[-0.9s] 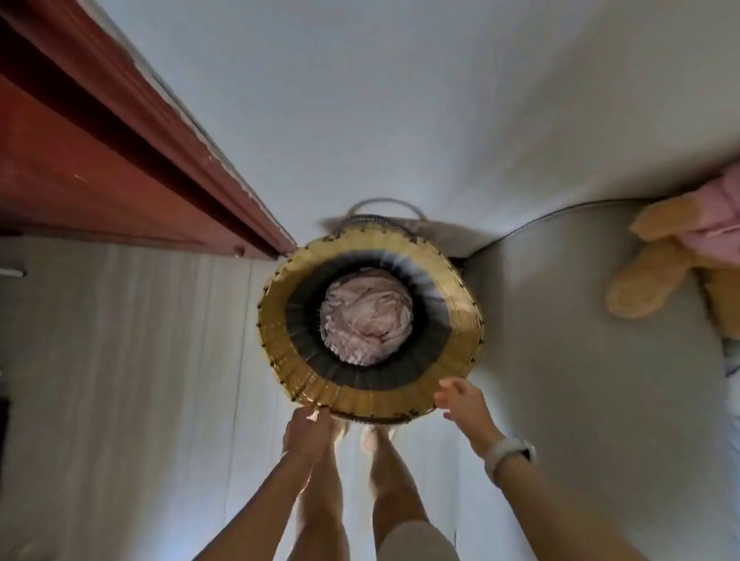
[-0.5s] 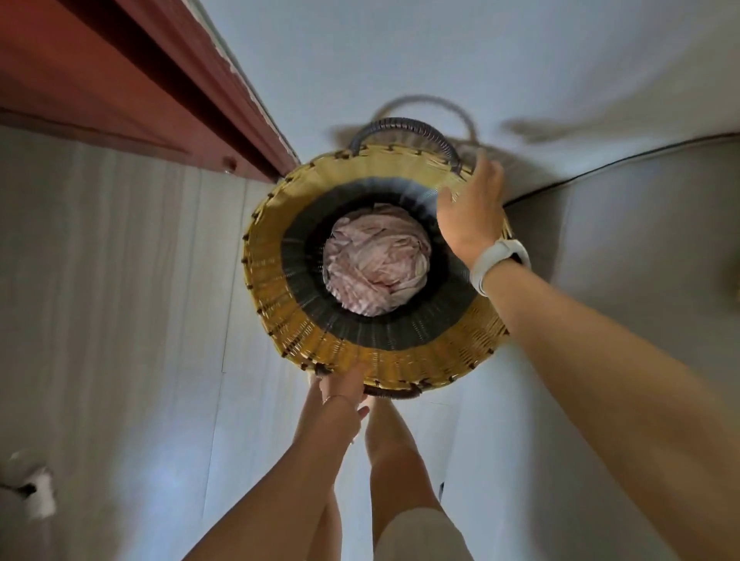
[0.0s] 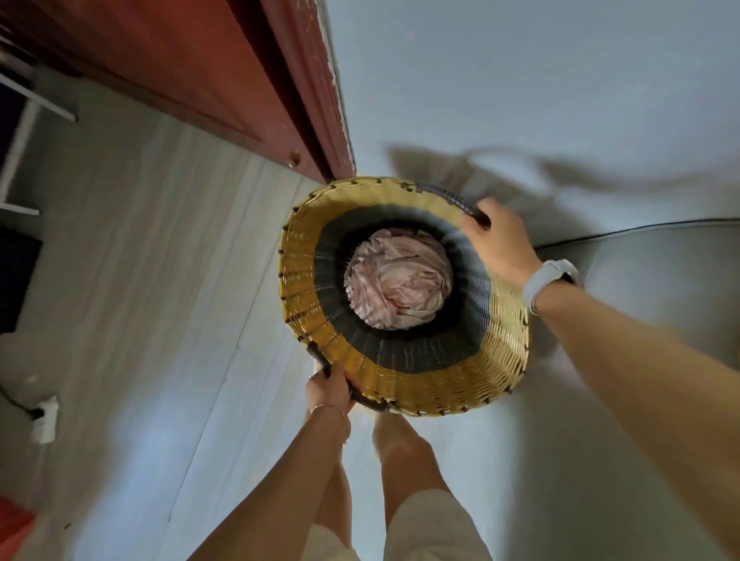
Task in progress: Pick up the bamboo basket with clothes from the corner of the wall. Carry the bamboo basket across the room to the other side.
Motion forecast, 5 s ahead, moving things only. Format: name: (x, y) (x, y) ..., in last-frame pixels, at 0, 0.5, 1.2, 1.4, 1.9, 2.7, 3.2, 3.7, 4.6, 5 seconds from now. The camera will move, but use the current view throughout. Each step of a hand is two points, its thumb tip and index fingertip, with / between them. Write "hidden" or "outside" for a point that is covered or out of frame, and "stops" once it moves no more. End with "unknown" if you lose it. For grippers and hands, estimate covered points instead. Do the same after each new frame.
yellow and gray woven bamboo basket with pink clothes: (402, 291) (280, 497) outside outside outside outside outside outside outside outside
left hand: (341, 359)/(350, 365) (127, 477)/(162, 497) outside outside outside outside outside outside outside outside
right hand: (461, 210)/(476, 224) (459, 341)/(447, 372) outside outside outside outside outside outside outside outside

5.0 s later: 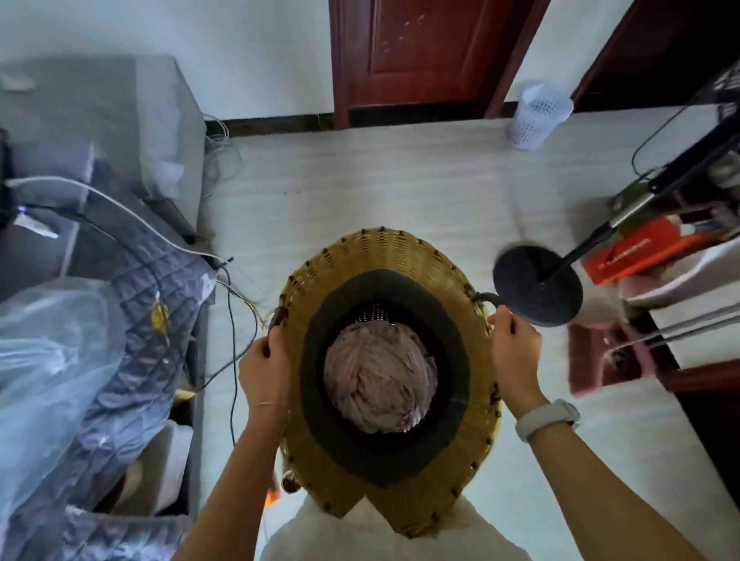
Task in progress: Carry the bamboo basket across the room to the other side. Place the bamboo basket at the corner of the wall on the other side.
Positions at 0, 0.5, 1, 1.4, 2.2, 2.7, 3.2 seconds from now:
yellow and gray woven bamboo basket with pink clothes: (385, 377) (338, 171) (305, 49) (259, 16) (255, 46) (249, 58) (252, 61)
left hand: (274, 332)/(288, 360) (252, 142)/(264, 163) (231, 35)/(246, 51) (201, 3)/(206, 4) (212, 46)/(219, 50) (219, 56)/(207, 54) (220, 70)/(209, 62)
right hand: (506, 312)/(490, 339) (422, 121)/(414, 148) (365, 12)/(358, 26) outside/(308, 3) (296, 40)/(291, 43) (286, 38)/(288, 44) (271, 34)/(275, 28)

